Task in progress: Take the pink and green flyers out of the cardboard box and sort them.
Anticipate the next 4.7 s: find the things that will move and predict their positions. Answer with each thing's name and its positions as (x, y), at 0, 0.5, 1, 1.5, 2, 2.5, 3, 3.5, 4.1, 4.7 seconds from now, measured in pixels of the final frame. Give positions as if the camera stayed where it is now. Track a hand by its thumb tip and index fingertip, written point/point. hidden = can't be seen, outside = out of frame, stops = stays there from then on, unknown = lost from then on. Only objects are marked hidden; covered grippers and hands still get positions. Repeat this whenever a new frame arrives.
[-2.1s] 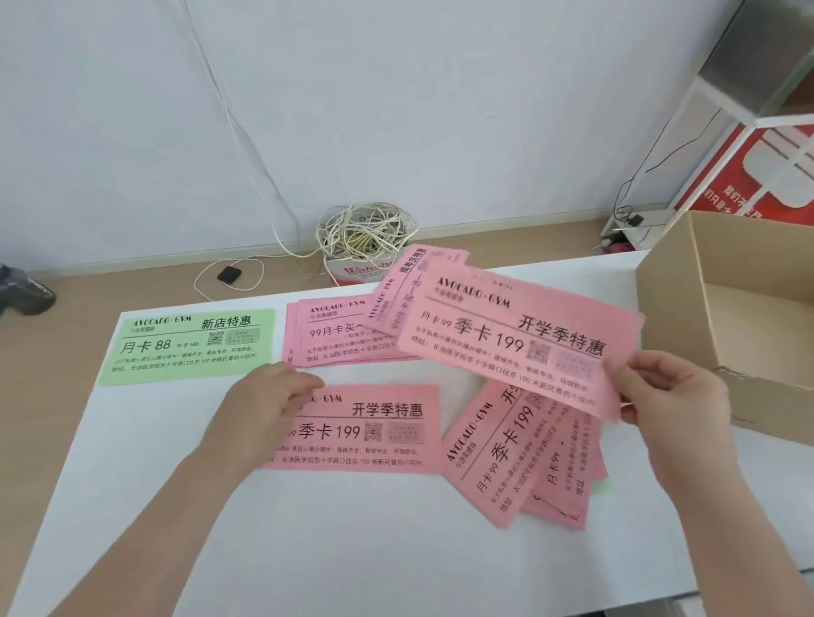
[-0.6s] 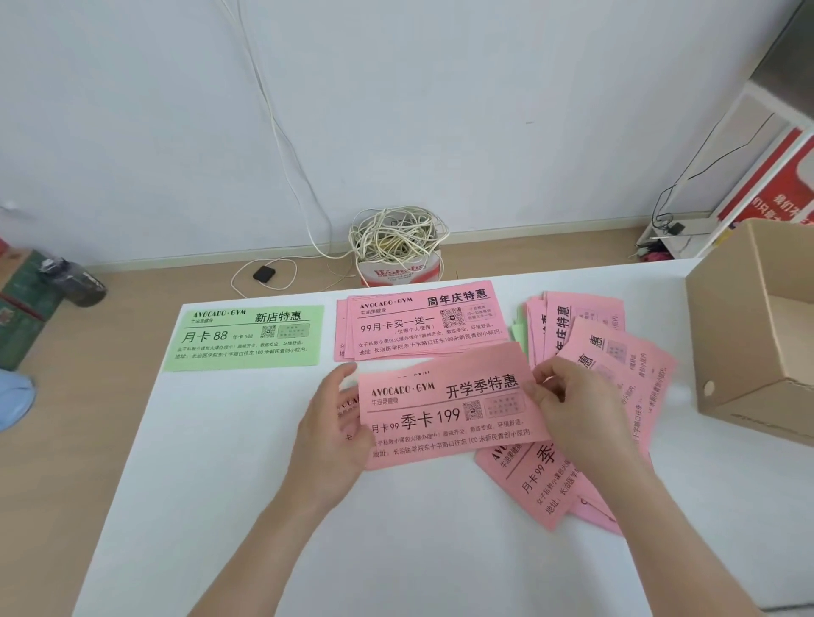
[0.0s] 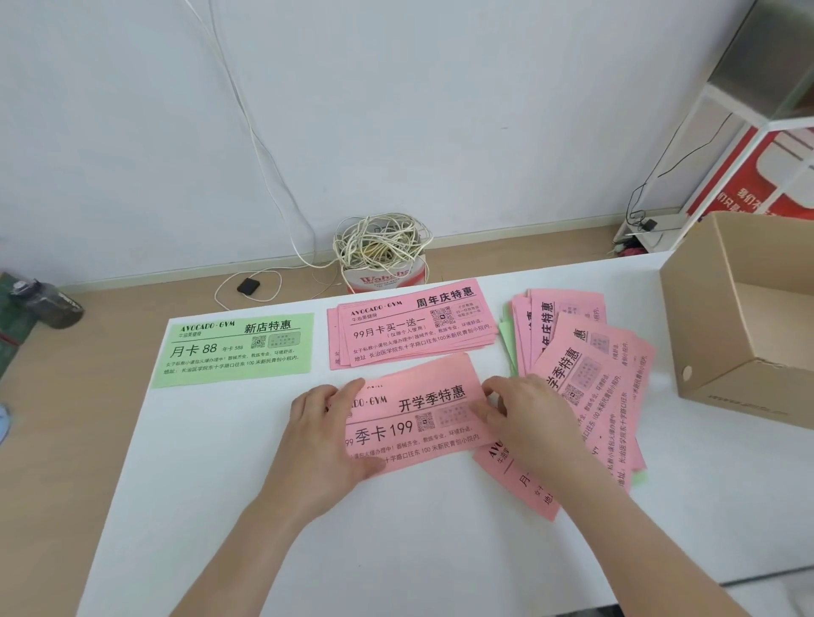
pink quarterly-pass flyer: (532, 468) (532, 468) (532, 468) (599, 449) (628, 468) (652, 486) (439, 442) (487, 454) stops
pink quarterly-pass flyer: (610, 382) (610, 382) (610, 382) (610, 382) (610, 382) (610, 382) (595, 431) (624, 456) (641, 410) (628, 436)
bunch of pink quarterly-pass flyers: hidden hidden hidden hidden hidden hidden hidden (614, 385) (614, 385) (608, 461)
left hand: (387, 456)/(357, 370) (388, 449)/(362, 367) (369, 361)/(363, 329) (429, 460)/(422, 421) (572, 528)/(538, 436) (519, 450)/(535, 454) (363, 419)/(378, 380) (636, 543)/(590, 477) (589, 494)/(568, 434) (600, 510)/(578, 456)
right hand: (472, 393)/(485, 393) (483, 391)/(485, 353) (468, 337)/(470, 308) (557, 464)/(571, 386) (633, 457)/(669, 392) (662, 454)/(658, 395) (616, 467)/(608, 398) (655, 479)/(669, 450) (738, 475)/(728, 472) (702, 491)/(691, 482)

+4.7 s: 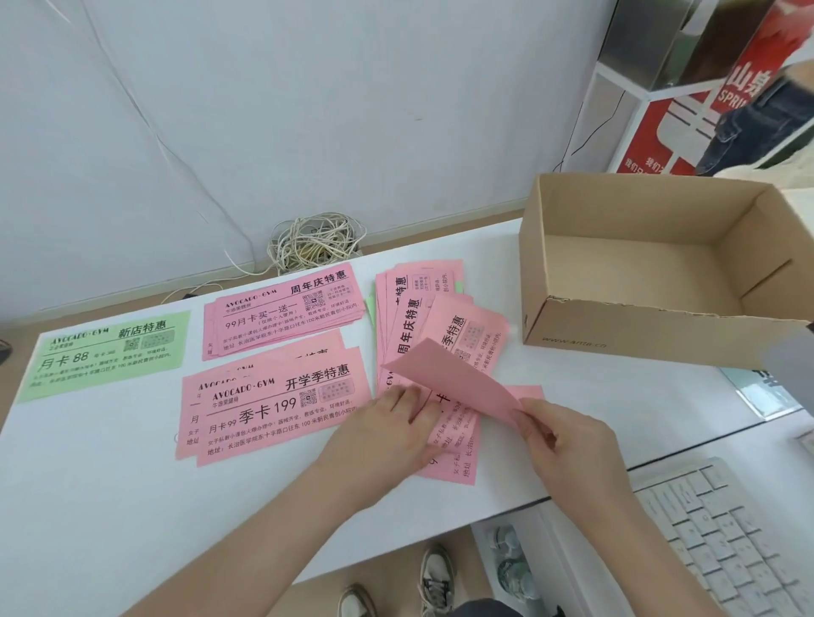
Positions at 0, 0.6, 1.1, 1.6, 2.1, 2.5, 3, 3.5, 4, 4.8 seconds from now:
pink quarterly-pass flyer: (464, 382) (444, 411) (470, 425) (427, 420) (266, 395) (218, 408) (214, 383) (259, 381) stops
bunch of pink quarterly-pass flyers: (452, 407) (394, 375) (378, 385) (260, 429) (257, 400) (234, 373) hidden hidden hidden hidden
bunch of pink anniversary flyers: hidden hidden hidden (403, 357) (403, 357) (403, 357) (403, 357) (434, 378) (439, 392) (393, 346)
left hand: (436, 450)/(423, 407) (316, 422)/(346, 399) (289, 393)/(299, 375) (160, 455)/(166, 435) (183, 393)/(186, 373) (184, 400)/(181, 370) (283, 445)/(286, 412) (425, 451)/(405, 403) (417, 412)/(398, 388) (352, 386)/(360, 352)
right hand: (515, 418)/(506, 413) (487, 436)/(474, 419) (534, 417)/(540, 354) (507, 357)/(503, 350) (377, 358)/(376, 368) (359, 376)/(350, 379) (373, 368)/(390, 335) (456, 426)/(474, 372) (469, 428)/(481, 414) (554, 302)/(566, 307)

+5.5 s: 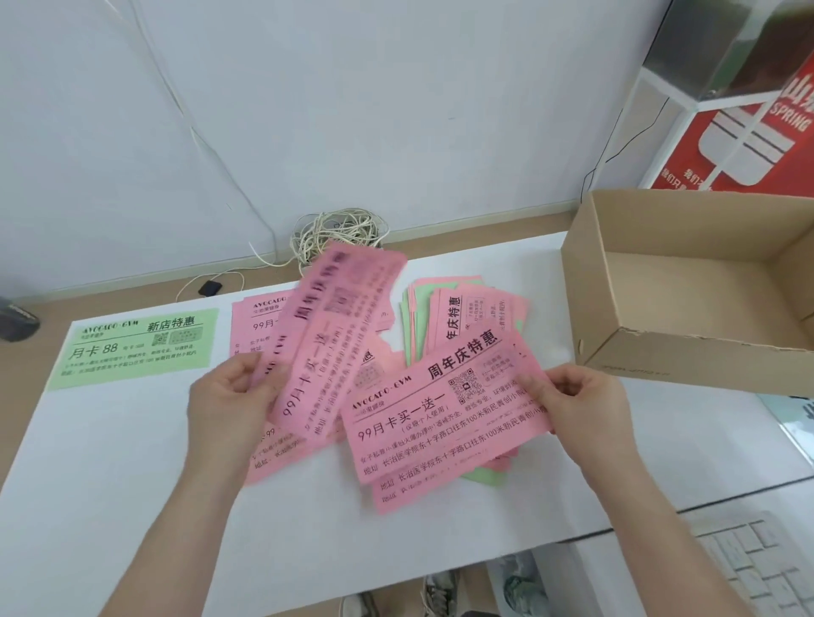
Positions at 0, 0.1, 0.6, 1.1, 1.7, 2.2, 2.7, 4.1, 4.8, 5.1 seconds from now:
bunch of pink anniversary flyers: (328, 337) (306, 346) (412, 412) (214, 300) (287, 296) (297, 298) (301, 297) (309, 313) stops
bunch of pink anniversary flyers: (448, 417) (448, 418) (449, 466) (378, 328) (340, 319) hidden hidden hidden hidden hidden
bunch of pink anniversary flyers: (477, 315) (477, 315) (477, 315) (477, 315) (477, 315) (477, 315) (477, 315) (470, 378) (464, 410) (431, 464)
left hand: (288, 364)/(285, 354) (284, 383)/(290, 372) (365, 418)/(361, 402) (165, 341)/(165, 319) (241, 303)/(261, 284) (299, 349)/(299, 288) (299, 342)/(313, 284) (467, 483)/(442, 435) (432, 452)/(437, 407) (376, 484)/(376, 442)
right hand: (518, 374)/(526, 391) (514, 373)/(524, 395) (511, 394)/(505, 402) (466, 313)/(464, 314) (385, 298)/(377, 289) (366, 320)/(373, 294) (361, 322)/(370, 274) (502, 424)/(509, 386) (489, 461)/(513, 449) (505, 430)/(524, 359)

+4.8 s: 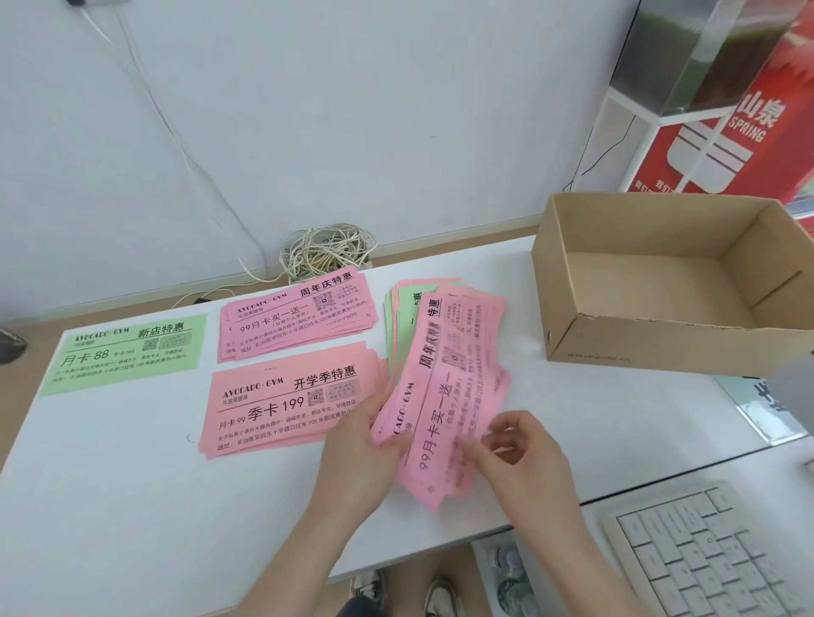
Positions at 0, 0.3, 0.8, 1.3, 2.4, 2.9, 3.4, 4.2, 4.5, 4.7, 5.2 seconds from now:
bunch of pink anniversary flyers: (439, 394) (411, 448) (339, 439) (292, 371) (296, 313) (296, 313) (296, 313) hidden hidden hidden hidden
bunch of pink anniversary flyers: hidden (460, 333) (460, 333) (446, 361) (470, 359) (499, 358) (497, 368) (306, 321) (307, 320) (300, 318) (300, 318)
pink semester-pass flyer: hidden hidden hidden hidden hidden hidden (432, 337) (421, 393) (433, 383) (438, 384) (443, 379)
left hand: (410, 435)/(413, 392) (358, 468)/(357, 427) (268, 465)/(274, 413) (214, 369)/(209, 347) (423, 396)/(412, 365) (435, 403)/(409, 362) (475, 401)/(454, 363) (256, 306)/(275, 288) (248, 308)/(278, 276) (375, 360)/(377, 339) (408, 378)/(407, 364)
right hand: (463, 441)/(485, 429) (479, 414)/(495, 348) (419, 409)/(406, 388) (403, 364)/(422, 348) (491, 350)/(513, 308) (515, 359)/(510, 341) (511, 371)/(524, 357) (378, 356)/(395, 295) (413, 373)/(444, 308) (433, 377)/(476, 313) (456, 372)/(501, 304)

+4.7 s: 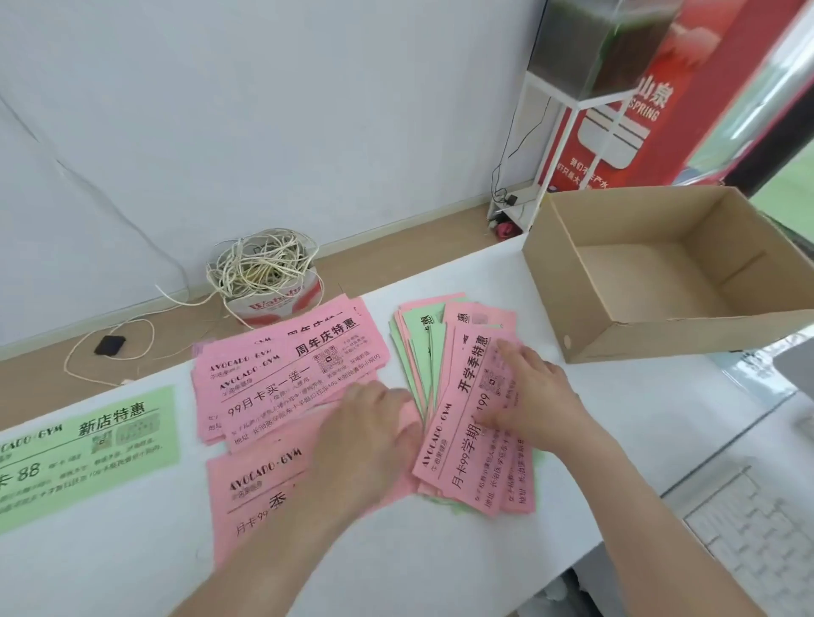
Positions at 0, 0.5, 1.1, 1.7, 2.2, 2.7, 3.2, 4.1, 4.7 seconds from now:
pink semester-pass flyer: (477, 417) (488, 415) (326, 461) (339, 473) (339, 473) (339, 473) (339, 473) (339, 473) hidden
bunch of pink semester-pass flyers: hidden hidden (481, 399) (493, 417) (487, 407) (501, 398) (521, 415) (410, 507) (327, 517)
left hand: (418, 412)/(407, 384) (456, 424)/(447, 406) (258, 484)/(251, 446) (539, 526)/(490, 482) (452, 457)/(456, 455) (489, 531)/(503, 442) (552, 526)/(517, 511) (361, 527)/(365, 514) (287, 502)/(283, 471)
right hand: (474, 413)/(500, 334) (496, 403)/(528, 322) (444, 502)/(453, 385) (536, 432)/(537, 377) (513, 445)/(520, 393) (532, 425)/(531, 438) (570, 410)/(543, 393) (478, 446)/(469, 384) (421, 470)/(419, 416)

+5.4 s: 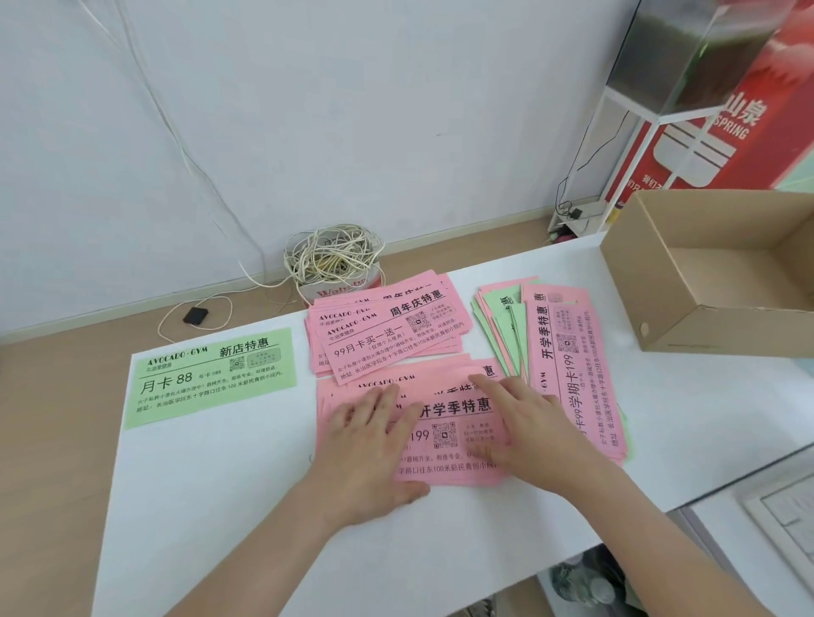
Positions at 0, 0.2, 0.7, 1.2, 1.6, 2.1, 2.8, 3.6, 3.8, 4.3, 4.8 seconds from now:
bunch of pink semester-pass flyers: (413, 430) (413, 419) (430, 402) (456, 395) (530, 391) (530, 391) (530, 391) (530, 391) (530, 391) (530, 391) hidden
bunch of pink semester-pass flyers: (572, 375) (572, 375) (572, 375) (572, 375) (584, 372) (599, 387) (600, 390) (570, 394) (533, 410) (502, 471) (448, 426)
bunch of pink semester-pass flyers: hidden hidden hidden hidden hidden hidden hidden (539, 297) (502, 304) (354, 308) (367, 353)
left hand: (429, 480)/(420, 390) (435, 467)/(418, 387) (436, 434)/(408, 364) (512, 438)/(506, 396) (596, 450)/(560, 386) (582, 457)/(570, 387) (589, 415)/(542, 338) (517, 379)/(514, 364) (486, 389)/(478, 365) (325, 328)/(323, 313) (334, 367)/(329, 341)
right hand: (464, 441)/(470, 366) (469, 432)/(478, 353) (486, 426)/(483, 352) (580, 410)/(610, 368) (620, 407)/(616, 387) (620, 387)/(634, 357) (620, 383)/(616, 376) (623, 363)/(628, 361) (595, 374)/(598, 396) (560, 430)/(552, 438) (512, 402)/(510, 420)

